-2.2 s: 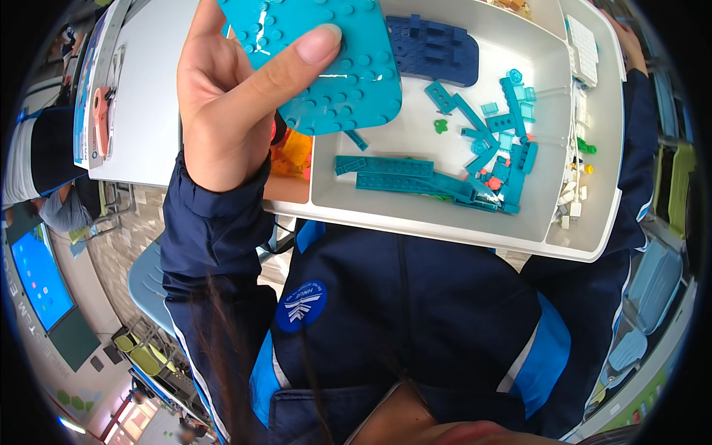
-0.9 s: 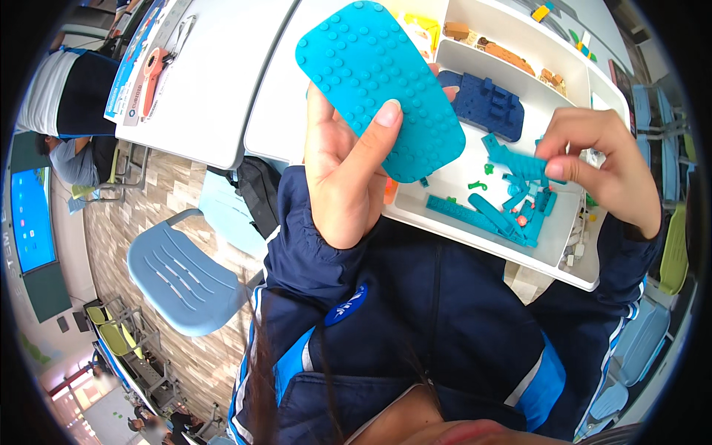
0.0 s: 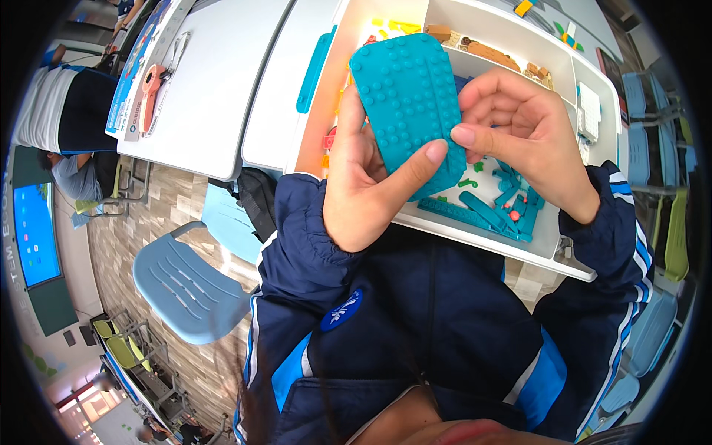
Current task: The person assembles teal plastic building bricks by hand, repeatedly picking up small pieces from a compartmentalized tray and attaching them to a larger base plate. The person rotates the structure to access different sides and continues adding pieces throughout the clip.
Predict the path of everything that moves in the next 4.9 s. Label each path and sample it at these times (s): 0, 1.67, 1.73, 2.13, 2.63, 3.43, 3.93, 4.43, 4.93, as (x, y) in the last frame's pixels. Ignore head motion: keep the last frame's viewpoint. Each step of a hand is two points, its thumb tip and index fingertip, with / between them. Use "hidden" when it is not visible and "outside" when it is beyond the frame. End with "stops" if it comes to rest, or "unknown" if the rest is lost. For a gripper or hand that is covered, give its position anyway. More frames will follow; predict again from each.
large teal rounded base plate: (408, 113) (380, 115) (377, 115) (450, 162) (465, 194) (457, 166) (466, 202) (474, 182) (462, 170)
long teal plate: (445, 106) (410, 118) (406, 116) (475, 186) (486, 210) (487, 212) (488, 213) (498, 199) (485, 183)
long teal plate: (454, 212) (455, 175) (470, 167) (505, 115) (446, 185) (452, 233) (446, 175) (457, 166) (437, 153)
left hand: (446, 150)/(392, 62) (399, 141)/(358, 71) (391, 138)/(351, 71) (377, 115)/(425, 78) (444, 151)/(458, 108) (455, 192)/(443, 96) (456, 162)/(462, 114) (451, 167)/(456, 118) (434, 162)/(434, 103)
right hand: (462, 137)/(462, 110) (460, 194)/(448, 183) (483, 175)/(471, 161) (553, 116)/(541, 79) (478, 174)/(467, 157) (498, 212)/(484, 179) (480, 167)/(465, 138) (635, 73)/(642, 69) (603, 74)/(620, 90)

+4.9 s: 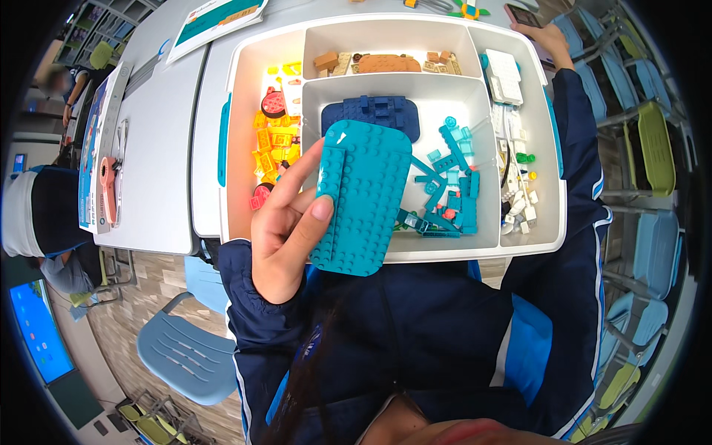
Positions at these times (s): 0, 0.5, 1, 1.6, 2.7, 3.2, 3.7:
large teal rounded base plate: (360, 198) (359, 195) (361, 191) (361, 188) (352, 181) (364, 197) (378, 179)
long teal plate: (388, 202) (387, 199) (390, 196) (388, 191) (380, 183) (389, 207) (396, 197)
long teal plate: (332, 191) (328, 194) (331, 188) (335, 192) (323, 178) (341, 188) (356, 164)
left hand: (327, 203)/(319, 143) (323, 207)/(314, 142) (324, 197)/(316, 137) (327, 203)/(316, 137) (308, 186)/(314, 133) (330, 186)/(346, 138) (354, 167)/(378, 126)
right hand: (519, 27)/(543, 37) (519, 27)/(545, 30) (520, 28)/(547, 30) (519, 24)/(547, 35) (524, 22)/(544, 18) (409, 89)/(376, 63) (365, 143)/(359, 125)

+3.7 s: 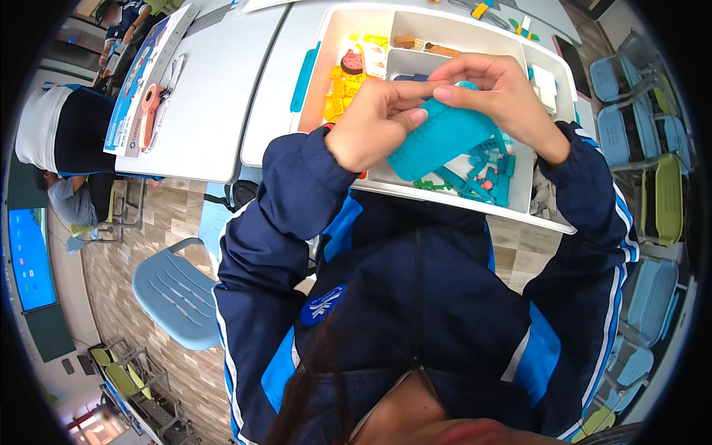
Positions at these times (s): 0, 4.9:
large teal rounded base plate: (443, 131) (421, 159)
left hand: (425, 119)/(450, 93) outside

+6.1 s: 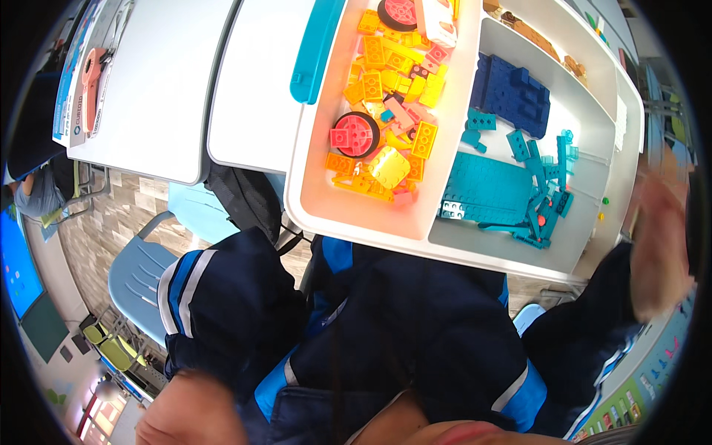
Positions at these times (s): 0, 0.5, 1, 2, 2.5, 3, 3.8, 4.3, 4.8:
large teal rounded base plate: (486, 191) (486, 191) (486, 191) (494, 193) (532, 193) (420, 156) (389, 113) (404, 111) (437, 106)
coral pink brick: (398, 112) (518, 137) (631, 188) (552, 216) stops
tiny teal brick: (387, 116) (517, 138) (648, 197) hidden hidden hidden hidden hidden hidden
long curved teal slope piece: (505, 228) (505, 228) (505, 228) (505, 228) (505, 228) (535, 201) (592, 129) (591, 138) (604, 137)
teal brick with cross holes: (481, 120) (481, 120) (481, 120) (481, 120) (481, 120) (481, 120) (481, 120) (481, 120) (507, 129)
left hand: outside outside outside (480, 179)/(514, 164) (519, 174)/(552, 152) (380, 123)/(396, 41) (337, 129)/(352, 46) (374, 136)/(339, 34) (446, 167)/(340, 18)
right hand: (586, 251)/(586, 222) (402, 109)/(390, 99) (642, 196)/(644, 175) (574, 195)/(573, 189) (543, 243)/(546, 226) (565, 221)/(564, 204) (600, 147)/(606, 134) (610, 146)/(620, 129) (511, 139)/(503, 113)

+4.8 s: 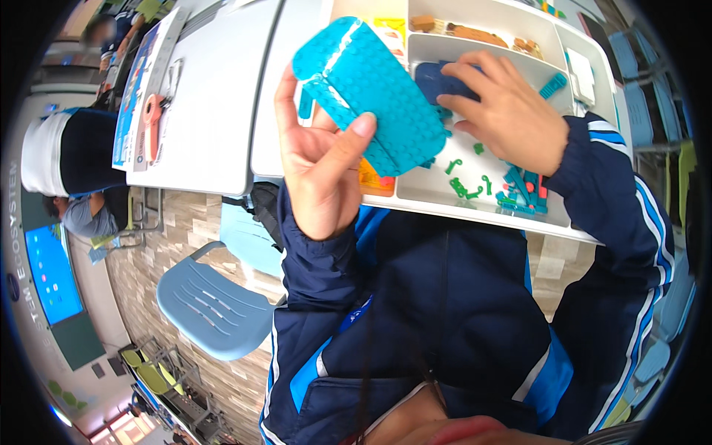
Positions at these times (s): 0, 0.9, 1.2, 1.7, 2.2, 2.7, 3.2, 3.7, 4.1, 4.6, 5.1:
large teal rounded base plate: (369, 98) (477, 143) (473, 143) (481, 156) (495, 164) (426, 154) (455, 153) (466, 159) (463, 177) (442, 142) (452, 141)
teal brick with cross holes: (441, 104) (456, 83) (455, 84) (450, 102) (445, 111) (368, 92) (411, 95) (440, 100) (430, 126) (374, 96) (415, 89)
teal brick with cross holes: hidden hidden hidden hidden hidden (485, 122) (490, 101) (484, 100) (474, 124) (418, 81) (458, 74)
left hand: (369, 125)/(304, 64) (471, 152)/(439, 73) (472, 154)/(439, 76) (440, 129)/(427, 96) (450, 127)/(445, 103) (342, 96)/(398, 80) (414, 96)/(420, 83) (454, 112)/(429, 88) (470, 128)/(441, 109) (384, 90)/(425, 76) (366, 86)/(426, 66)
right hand: (472, 120)/(455, 100) (490, 97)/(473, 71) (489, 99)/(472, 71) (484, 118)/(471, 87) (491, 133)/(478, 103) (499, 113)/(505, 100) (509, 116)/(507, 96) (508, 115)/(498, 87) (503, 141)/(499, 118) (536, 134)/(532, 121) (533, 107)/(523, 79)

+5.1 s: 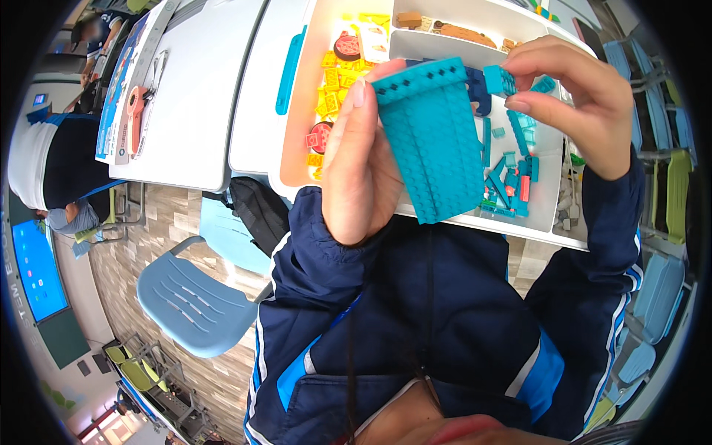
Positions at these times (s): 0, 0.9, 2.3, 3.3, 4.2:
large teal rounded base plate: (432, 142) (398, 116) (396, 124) (359, 113) (387, 120)
long curved teal slope piece: (543, 86) hidden (539, 92) (484, 74) (513, 93)
teal brick with cross holes: (396, 87) (329, 100) (328, 139) (325, 195) (330, 200)
teal brick with cross holes: (442, 73) (352, 58) (320, 102) (295, 178) (302, 183)
small teal brick: (498, 80) (504, 59) hidden (534, 107) (564, 122)
left hand: (344, 83)/(409, 64) (284, 111)/(356, 51) (340, 160)/(319, 56) (384, 168)/(273, 141) (376, 192)/(311, 165)
right hand: (519, 110)/(510, 81) (521, 66)/(496, 56) (536, 86)/(544, 73) (505, 62)/(522, 74) (529, 86)/(547, 86)

